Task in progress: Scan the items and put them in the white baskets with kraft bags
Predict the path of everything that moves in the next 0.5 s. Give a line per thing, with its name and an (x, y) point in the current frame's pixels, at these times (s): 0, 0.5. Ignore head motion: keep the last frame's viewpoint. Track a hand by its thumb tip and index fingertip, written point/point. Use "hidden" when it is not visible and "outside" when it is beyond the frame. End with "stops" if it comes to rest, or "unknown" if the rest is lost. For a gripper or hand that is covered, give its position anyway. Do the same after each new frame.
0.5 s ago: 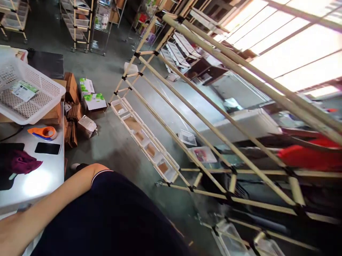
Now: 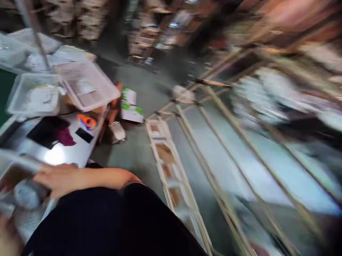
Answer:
right hand: (47, 193)/(38, 185) (36, 196)/(26, 195)

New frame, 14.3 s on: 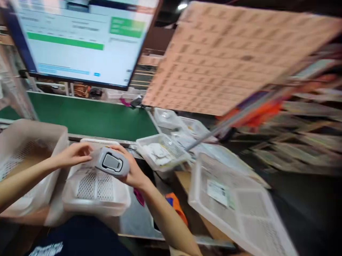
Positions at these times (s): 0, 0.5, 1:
gray barcode scanner: (112, 162) (159, 161) hidden
white barcode label: (92, 155) (95, 148) (93, 147)
left hand: (93, 156)/(92, 153) (100, 133)/(100, 138) (93, 139)/(95, 140)
right hand: (110, 170)/(107, 151) (157, 152)/(159, 154) unknown

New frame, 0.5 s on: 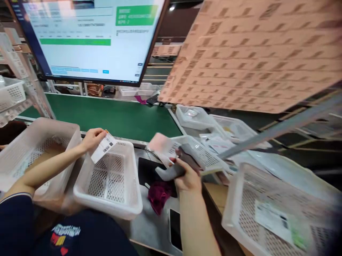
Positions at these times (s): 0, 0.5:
left hand: (108, 133)/(109, 138) (103, 139)/(105, 139)

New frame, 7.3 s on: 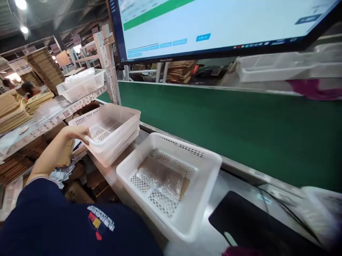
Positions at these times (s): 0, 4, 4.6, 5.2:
gray barcode scanner: hidden (280, 202) (192, 222) (179, 203)
white barcode label: hidden (161, 153) (143, 173) (143, 173)

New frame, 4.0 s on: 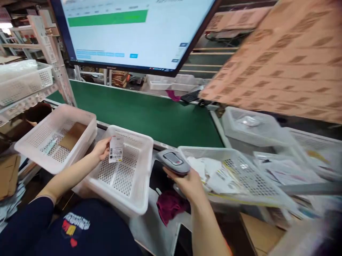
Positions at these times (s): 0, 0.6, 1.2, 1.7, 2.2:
gray barcode scanner: (173, 161) (141, 195) (132, 185) (128, 182) (124, 179)
white barcode label: (116, 149) (105, 172) (105, 172) (105, 172) hidden
brown kraft bag: (73, 136) (74, 135) (76, 135) (103, 146) (109, 161)
small white bottle: (50, 146) (50, 146) (50, 146) (60, 140) (70, 132)
left hand: (113, 137)/(115, 137) (83, 133)/(84, 129) (73, 137)/(70, 130) (82, 134)/(81, 129) (76, 135)/(69, 133)
right hand: (163, 168)/(167, 160) (146, 205)/(137, 180) (136, 196)/(131, 182) unknown

